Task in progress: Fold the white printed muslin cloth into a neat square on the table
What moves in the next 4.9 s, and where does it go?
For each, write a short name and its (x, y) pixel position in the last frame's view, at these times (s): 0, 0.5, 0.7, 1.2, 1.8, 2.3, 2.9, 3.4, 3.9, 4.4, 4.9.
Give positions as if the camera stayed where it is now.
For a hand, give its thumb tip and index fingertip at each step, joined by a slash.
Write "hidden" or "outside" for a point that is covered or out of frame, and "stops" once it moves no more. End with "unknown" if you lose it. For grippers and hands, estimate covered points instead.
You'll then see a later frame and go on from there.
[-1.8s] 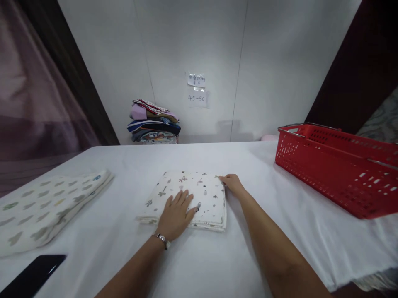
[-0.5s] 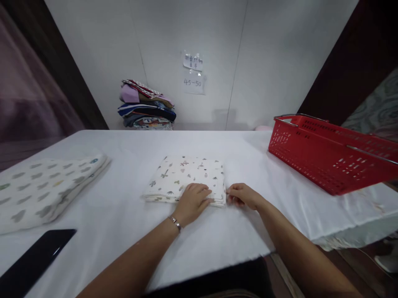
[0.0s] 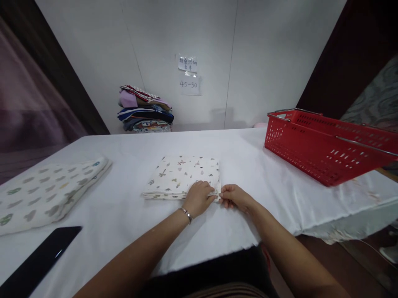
left hand: (217, 196)/(214, 194) (215, 194)/(214, 197) (215, 197)/(213, 200) (214, 202)/(215, 201) (214, 203)/(214, 200) (214, 203)/(214, 201) (215, 203)/(214, 200) (214, 204)/(214, 200) (215, 203)/(214, 201) (216, 203)/(215, 203) (207, 195)/(207, 197)
right hand: (219, 196)/(222, 195) (218, 196)/(220, 198) (219, 197)/(220, 198) (221, 192)/(222, 194) (218, 164)/(216, 157) (217, 162)/(214, 160) (214, 159)/(218, 160) (214, 159)/(217, 161) (215, 158)/(218, 157) (202, 170)/(203, 162) (201, 184)/(199, 176)

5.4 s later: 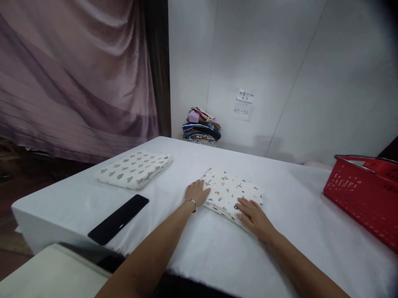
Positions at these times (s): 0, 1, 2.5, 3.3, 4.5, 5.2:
white printed muslin cloth: (230, 194) (233, 202) (232, 199) (231, 203) (225, 205) (223, 203)
left hand: (208, 189)/(204, 182) (213, 210)/(210, 192) unknown
right hand: (240, 216)/(235, 205) (275, 233)/(262, 219) (249, 212)/(249, 198) (258, 206)/(261, 196) (233, 206)/(236, 194) (242, 198)/(245, 190)

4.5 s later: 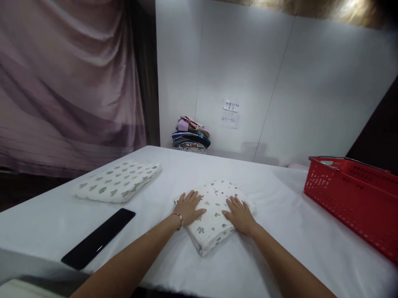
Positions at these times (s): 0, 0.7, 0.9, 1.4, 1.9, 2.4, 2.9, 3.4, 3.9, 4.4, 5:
white printed muslin cloth: (216, 212) (214, 210) (216, 211) (213, 208) (213, 206) (216, 207) (219, 210) (219, 209) (223, 200) (229, 218) (232, 205)
left hand: (205, 209)/(202, 196) (217, 224)/(215, 208) (201, 205)/(196, 193) (191, 189)/(188, 185) (202, 224)/(199, 203) (192, 236)/(208, 223) (217, 238)/(227, 217) (207, 224)/(221, 208) (205, 200)/(217, 184) (213, 185)/(221, 173) (222, 184)/(226, 179)
right hand: (224, 211)/(226, 200) (233, 203)/(235, 194) (243, 199)/(246, 193) (241, 207)/(244, 207) (241, 204)/(242, 205) (249, 210)/(249, 200) (254, 209)/(252, 198) (265, 215)/(254, 202) (256, 210)/(253, 199) (259, 187)/(254, 189) (252, 184)/(253, 189)

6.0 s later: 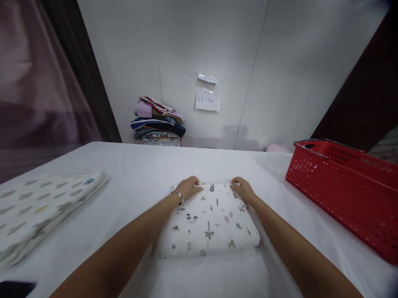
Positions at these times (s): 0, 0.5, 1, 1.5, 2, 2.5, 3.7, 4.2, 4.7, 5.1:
white printed muslin cloth: (211, 217) (211, 218) (210, 216) (208, 217) (207, 219) (207, 214) (207, 213) (218, 244) (219, 242) (218, 240)
left hand: (201, 188)/(198, 186) (201, 186)/(200, 186) (200, 183)/(197, 184) (200, 183)/(198, 184) (204, 192)/(202, 181) (204, 196)/(198, 183) (181, 210)/(169, 200) (180, 252)/(168, 222) (208, 222)/(201, 203) (208, 223)/(201, 202)
right hand: (232, 186)/(232, 184) (232, 186)/(230, 186) (230, 182)/(230, 184) (209, 198)/(208, 185) (208, 198)/(209, 184) (212, 196)/(215, 183) (241, 216)/(246, 201) (260, 222)/(259, 205) (237, 226)/(239, 207) (234, 213)/(237, 197)

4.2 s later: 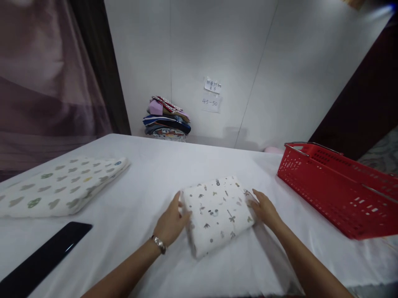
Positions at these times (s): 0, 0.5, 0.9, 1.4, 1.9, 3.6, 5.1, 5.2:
white printed muslin cloth: (218, 213) (218, 213) (217, 213) (215, 215) (216, 214) (218, 210) (236, 208) (238, 209)
left hand: (191, 213)/(181, 195) (210, 198)/(205, 185) (210, 199)/(205, 185) (210, 199)/(205, 186) (210, 199)/(204, 185) (192, 187)/(189, 186) (216, 197)/(205, 190) (219, 195)/(207, 188)
right hand: (250, 201)/(251, 190) (233, 203)/(235, 191) (231, 194)/(234, 184) (215, 187)/(217, 176) (222, 187)/(225, 177) (250, 206)/(253, 197) (256, 201)/(264, 197) (256, 202)/(264, 198)

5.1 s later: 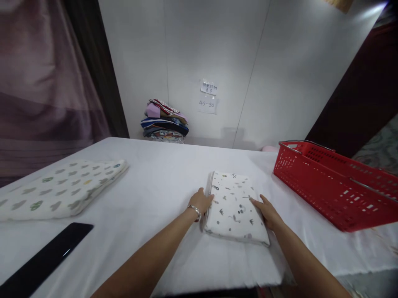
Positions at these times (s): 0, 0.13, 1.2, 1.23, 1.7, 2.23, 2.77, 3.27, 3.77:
white printed muslin cloth: (233, 206) (235, 206) (234, 205) (234, 205) (235, 208) (236, 210) (231, 217) (240, 212) (252, 205)
left hand: (213, 196)/(203, 189) (216, 193)/(205, 188) (218, 187)/(215, 194) (218, 187)/(215, 194) (217, 195)/(216, 198) (216, 195)/(216, 200) (227, 196)/(223, 198) (235, 195)/(236, 197) (236, 203)/(233, 202)
right hand: (252, 198)/(260, 195) (252, 199)/(260, 196) (252, 198)/(250, 201) (252, 198)/(250, 201) (250, 197)/(250, 196) (251, 196)/(252, 195) (231, 201)/(231, 197) (231, 214)/(234, 189) (260, 199)/(254, 183)

